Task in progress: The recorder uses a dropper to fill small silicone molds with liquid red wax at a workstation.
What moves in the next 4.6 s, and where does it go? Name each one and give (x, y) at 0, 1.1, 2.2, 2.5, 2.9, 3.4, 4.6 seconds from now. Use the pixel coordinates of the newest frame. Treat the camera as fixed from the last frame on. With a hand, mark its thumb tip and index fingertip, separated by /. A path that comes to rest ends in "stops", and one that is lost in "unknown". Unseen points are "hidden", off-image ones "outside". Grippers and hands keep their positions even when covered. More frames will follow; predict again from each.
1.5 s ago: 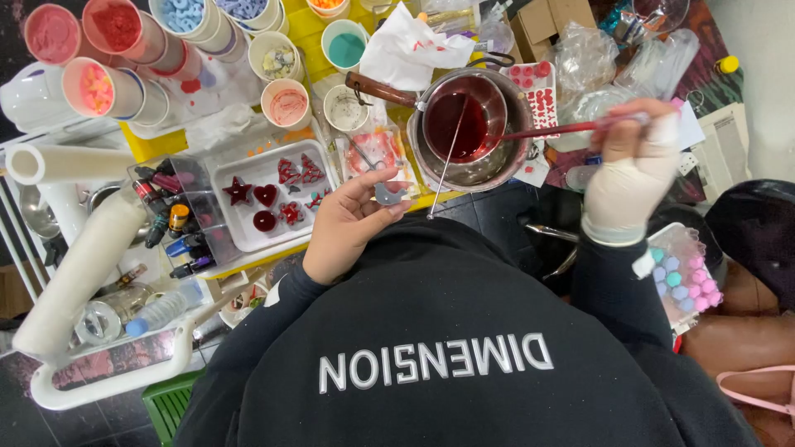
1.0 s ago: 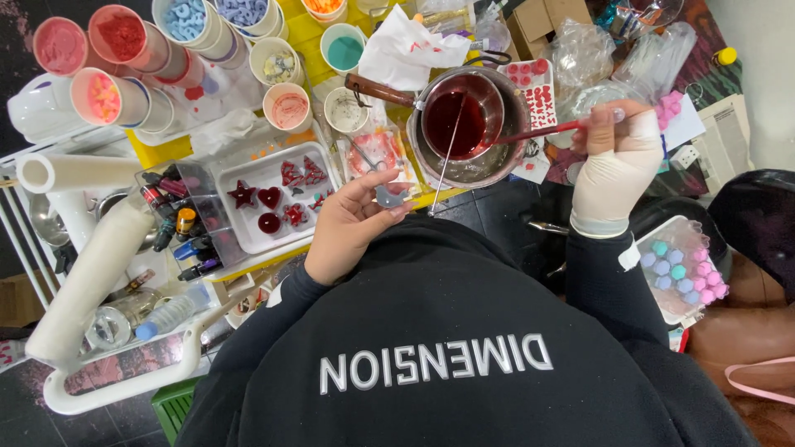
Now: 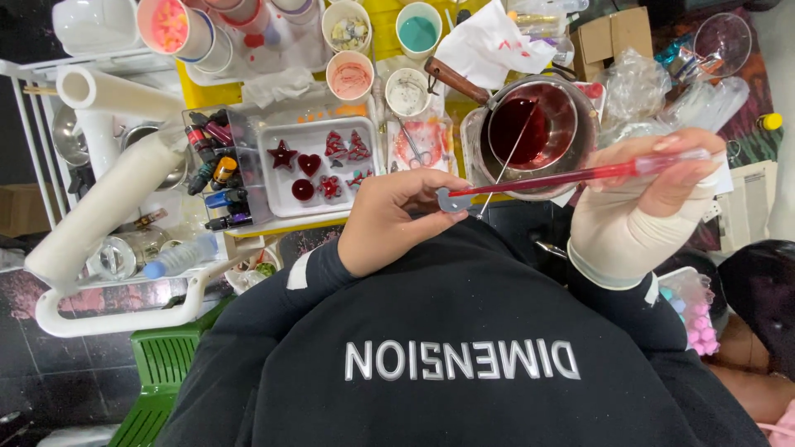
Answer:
plastic dropper: (584, 175) (576, 191) (558, 186) (558, 186) (557, 183) (558, 182) (572, 186)
small gray curved silicone mold: (452, 200) (451, 198) (449, 197) (449, 198) (449, 197) (446, 197) (437, 193)
left hand: (456, 217)/(464, 187) (453, 214)/(461, 183) (450, 215)/(458, 184) (450, 213)/(459, 182) (452, 213)/(460, 182) (450, 214)/(456, 181) (440, 209)/(446, 173)
right hand: (697, 175)/(646, 171) (679, 201)/(647, 182) (654, 189)/(627, 176) (655, 189)/(628, 175) (652, 188)/(627, 172) (655, 185)/(631, 172) (673, 192)/(639, 180)

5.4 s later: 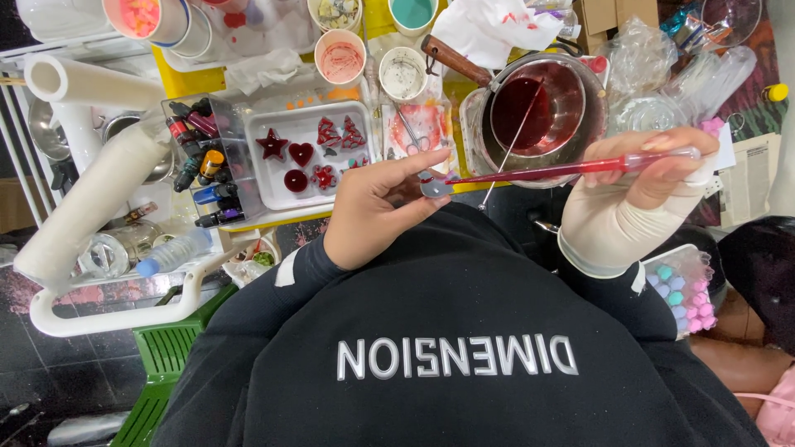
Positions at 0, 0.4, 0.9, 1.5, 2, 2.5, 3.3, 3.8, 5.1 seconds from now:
plastic dropper: (574, 169) (572, 169) (586, 168) (573, 169) (576, 170) (579, 168) (557, 169) (557, 168) (569, 171)
left hand: (439, 203)/(443, 150) (439, 201)/(445, 149) (436, 198)/(441, 146) (439, 202)/(448, 146) (436, 199)/(442, 163) (449, 205)/(456, 166) (445, 193)/(442, 146) (445, 193)/(442, 146) (442, 198)/(447, 158)
right hand: (684, 174)/(643, 161) (682, 176)/(644, 162) (697, 177)/(660, 163) (689, 172)/(648, 159) (693, 172)/(651, 161) (701, 162)/(651, 165) (668, 171)/(628, 163) (666, 170)/(624, 163) (685, 178)/(646, 161)

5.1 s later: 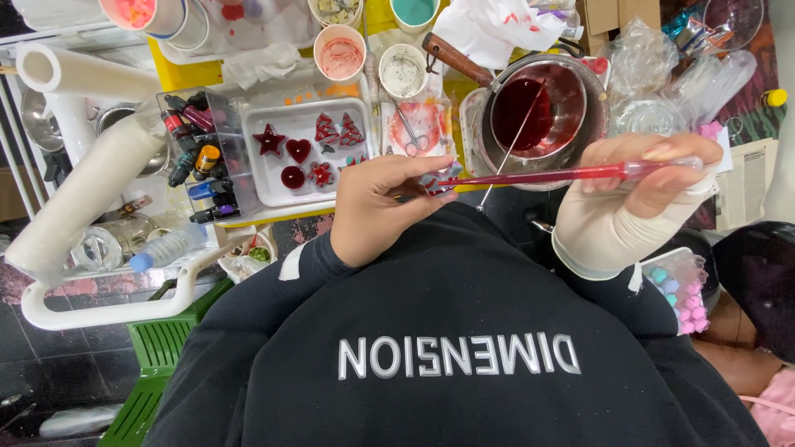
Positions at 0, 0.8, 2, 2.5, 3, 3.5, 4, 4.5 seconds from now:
plastic dropper: (571, 174) (573, 172) (576, 178) (591, 179) (569, 177) stops
right hand: (689, 184)/(649, 166) (677, 185)/(643, 165) (682, 191)/(648, 173) (710, 195)/(678, 169) (682, 182)/(643, 167) (668, 183)/(636, 166) (680, 179)/(641, 161) (684, 177)/(641, 163)

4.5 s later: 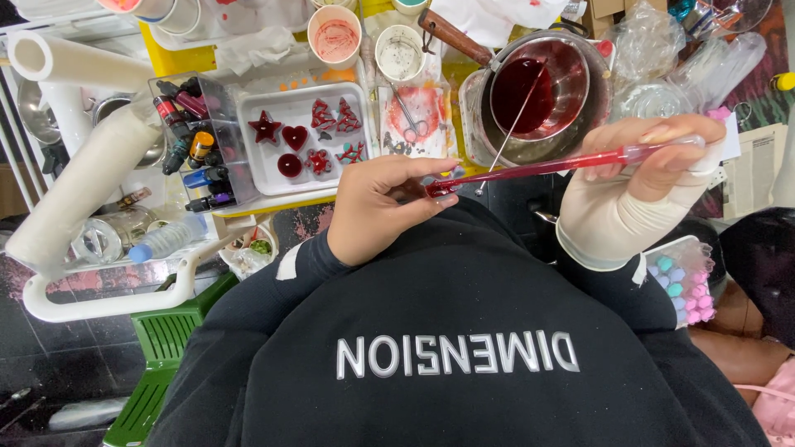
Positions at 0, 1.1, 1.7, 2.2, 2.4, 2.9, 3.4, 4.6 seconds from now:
plastic dropper: (569, 164) (578, 189) (576, 183) (581, 183) (587, 181) (576, 183) (589, 179) (583, 179)
right hand: (689, 164)/(643, 150) (692, 211)/(666, 181) (686, 203)/(665, 171) (691, 202)/(671, 172) (708, 201)/(674, 176) (691, 202)/(666, 171) (700, 197)/(665, 172) (695, 194)/(668, 167)

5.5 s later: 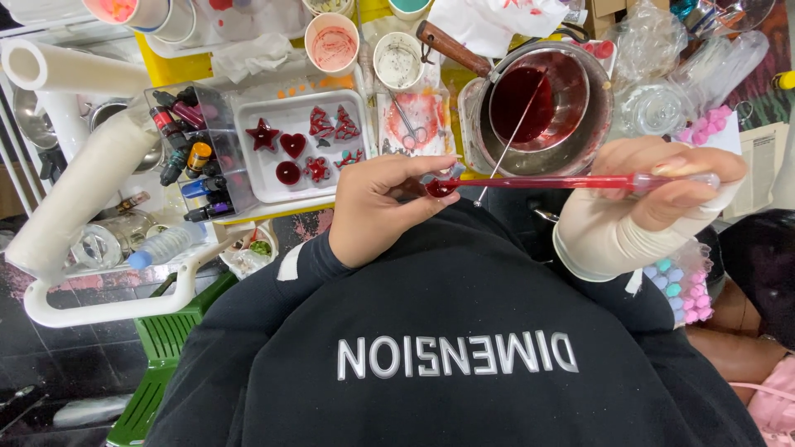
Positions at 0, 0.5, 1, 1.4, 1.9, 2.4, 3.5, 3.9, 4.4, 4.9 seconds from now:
plastic dropper: (584, 183) (595, 183) (599, 186) (602, 185) (601, 184) (609, 186) (580, 179) (577, 178) (576, 177) (641, 180)
left hand: (443, 200)/(452, 156) (441, 200)/(450, 158) (436, 198)/(452, 157) (440, 197)/(451, 159) (438, 198)/(451, 160) (439, 199)/(452, 159) (455, 204)/(466, 166) stops
right hand: (698, 199)/(676, 171) (712, 199)/(678, 176) (711, 203)/(680, 177) (717, 201)/(681, 178) (711, 201)/(686, 176) (728, 202)/(691, 181) (698, 184)/(654, 169) (690, 185)/(650, 168) (688, 182)/(648, 166) (767, 207)/(721, 186)

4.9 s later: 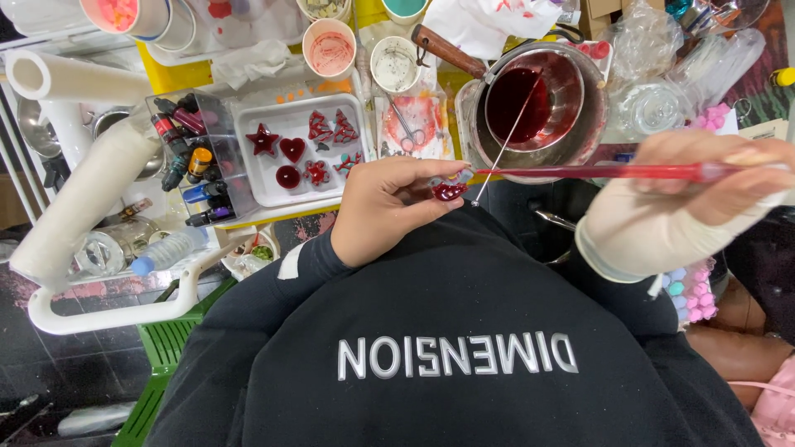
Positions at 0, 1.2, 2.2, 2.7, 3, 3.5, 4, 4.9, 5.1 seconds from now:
plastic dropper: (634, 171) (584, 124) (561, 123) (553, 128) stops
small gray curved silicone mold: (448, 189) (439, 183) (434, 181) (424, 189) (415, 201) (394, 214) (377, 213) (384, 196) (382, 196)
left hand: (451, 201)/(460, 163) (444, 198)/(450, 161) (441, 197)/(445, 157) (429, 203)/(434, 154) (418, 219)/(419, 160) (398, 229)/(404, 168) (375, 226)/(367, 160) (336, 185)/(329, 162) (327, 165)/(331, 156)
right hand: (764, 196)/(717, 177) (626, 112)/(623, 112) (576, 123)/(604, 101) (581, 146)/(593, 146) (450, 206)/(431, 174) (417, 214)/(405, 201) (404, 221)/(394, 207) (405, 209)/(400, 196) (403, 208)/(397, 194)

